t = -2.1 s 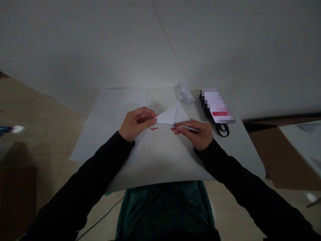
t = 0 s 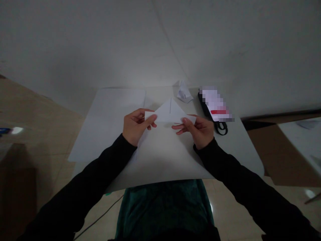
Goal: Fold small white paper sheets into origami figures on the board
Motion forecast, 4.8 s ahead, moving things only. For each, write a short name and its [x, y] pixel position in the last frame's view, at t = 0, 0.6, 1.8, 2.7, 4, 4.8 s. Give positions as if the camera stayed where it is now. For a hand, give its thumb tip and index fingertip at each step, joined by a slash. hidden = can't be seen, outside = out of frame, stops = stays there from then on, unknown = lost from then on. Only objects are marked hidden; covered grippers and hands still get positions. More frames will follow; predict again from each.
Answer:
folded white origami paper: [170, 113] [161, 128] [159, 124] [163, 127] [161, 125] [154, 125]
left hand: [158, 117]/[154, 114] [147, 114]/[158, 121] [157, 116]/[166, 114] [163, 121]/[172, 119] [158, 114]/[150, 113] [143, 102]/[147, 101]
right hand: [183, 119]/[180, 119] [175, 136]/[170, 128] [170, 138]/[170, 133] [174, 134]/[178, 144] [166, 131]/[162, 130] [161, 124]/[158, 128]

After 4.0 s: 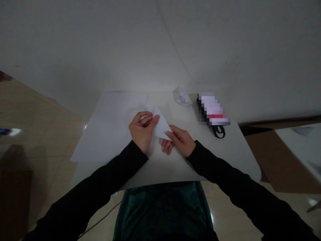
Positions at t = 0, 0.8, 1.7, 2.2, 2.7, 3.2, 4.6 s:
folded white origami paper: [162, 127] [156, 126] [157, 127] [156, 126] [155, 126] [161, 123] [156, 123]
left hand: [159, 117]/[151, 116] [145, 105]/[149, 104] [150, 108]/[157, 108] [150, 109]/[154, 110] [142, 108]/[147, 111] [149, 108]/[145, 115] [149, 110]/[147, 123]
right hand: [166, 133]/[162, 132] [162, 126]/[159, 130] [163, 125]/[160, 129] [162, 125]/[160, 129] [160, 128]/[159, 131] [169, 118]/[169, 122] [165, 124]/[165, 129]

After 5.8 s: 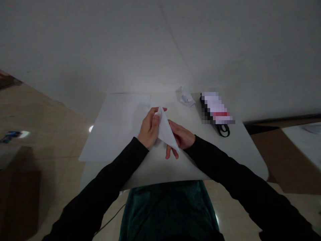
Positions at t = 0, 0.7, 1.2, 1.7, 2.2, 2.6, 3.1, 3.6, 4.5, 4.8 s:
folded white origami paper: [166, 130] [163, 130] [171, 126] [166, 129] [166, 122] [163, 122] [166, 121] [167, 123] [162, 115] [164, 119]
left hand: [159, 115]/[166, 112] [153, 109]/[164, 118] [171, 125]/[167, 110] [166, 122]/[161, 110] [164, 118]/[161, 113] [167, 119]/[167, 122] [155, 115]/[157, 117] [161, 116]/[160, 112] [164, 115]/[163, 115] [168, 122]/[164, 117]
right hand: [168, 122]/[157, 125] [168, 124]/[157, 122] [170, 130]/[168, 126] [174, 127]/[168, 121] [177, 120]/[177, 119] [174, 125]/[175, 122] [176, 122]/[180, 120] [177, 120]/[179, 116] [171, 131]/[165, 127] [175, 121]/[177, 115]

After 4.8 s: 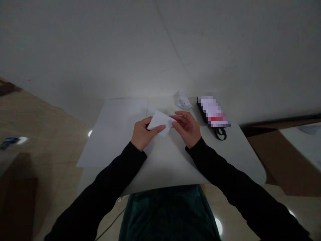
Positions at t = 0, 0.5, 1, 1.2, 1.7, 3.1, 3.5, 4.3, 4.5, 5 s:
folded white origami paper: [161, 123] [157, 127] [157, 128] [156, 128] [161, 131] [169, 126] [166, 128] [167, 125] [168, 125] [170, 119]
left hand: [165, 126]/[162, 121] [162, 125]/[159, 124] [163, 126]/[158, 124] [163, 126]/[158, 122] [166, 129]/[153, 109] [159, 121]/[151, 110] [168, 124]/[164, 127] [160, 121]/[159, 123] [160, 122]/[157, 118] [164, 127]/[161, 116]
right hand: [172, 125]/[173, 119] [165, 132]/[168, 131] [164, 135]/[171, 141] [164, 137]/[170, 141] [167, 127]/[170, 129] [168, 126]/[171, 136] [165, 131]/[167, 137] [163, 132]/[166, 132] [164, 131]/[166, 130] [174, 121]/[177, 107]

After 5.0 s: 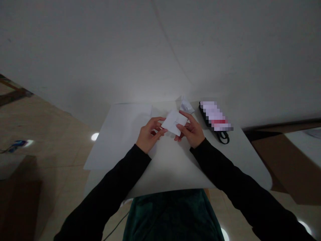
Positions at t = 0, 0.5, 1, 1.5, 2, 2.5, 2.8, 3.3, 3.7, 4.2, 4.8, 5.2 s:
folded white origami paper: [174, 123] [175, 124] [176, 125] [178, 123] [177, 123] [167, 131] [167, 128] [168, 138] [169, 137] [171, 138] [171, 139] [173, 140]
left hand: [168, 131]/[165, 120] [169, 135]/[166, 128] [169, 135]/[163, 135] [168, 130]/[164, 130] [165, 127]/[156, 124] [169, 129]/[166, 126] [167, 129]/[166, 127] [167, 146]/[169, 140] [167, 145]/[170, 141] [166, 138]/[166, 137] [166, 135]/[166, 136] [168, 139]/[170, 134]
right hand: [177, 125]/[180, 112] [177, 127]/[179, 111] [177, 127]/[178, 112] [179, 124]/[181, 114] [177, 125]/[178, 120] [171, 132]/[171, 131] [174, 131]/[172, 130] [180, 139]/[173, 139] [176, 145]/[174, 141] [175, 136]/[175, 137] [173, 135]/[177, 137] [173, 135]/[178, 138]

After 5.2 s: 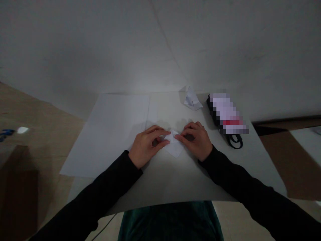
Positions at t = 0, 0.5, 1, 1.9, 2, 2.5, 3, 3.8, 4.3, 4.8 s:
left hand: [169, 142]/[171, 135] [169, 141]/[175, 136] [169, 140]/[176, 136] [170, 140]/[177, 136] [170, 140]/[177, 136] [171, 142]/[177, 137] [171, 145]/[176, 137] [170, 146]/[176, 137] [175, 155]/[175, 140] [165, 155]/[168, 146]
right hand: [175, 136]/[181, 139] [175, 134]/[181, 140] [177, 134]/[179, 133] [179, 134]/[180, 130] [179, 133]/[180, 131] [180, 132]/[179, 132] [178, 154]/[173, 145] [182, 147]/[177, 141] [184, 146]/[173, 142] [186, 147]/[174, 142]

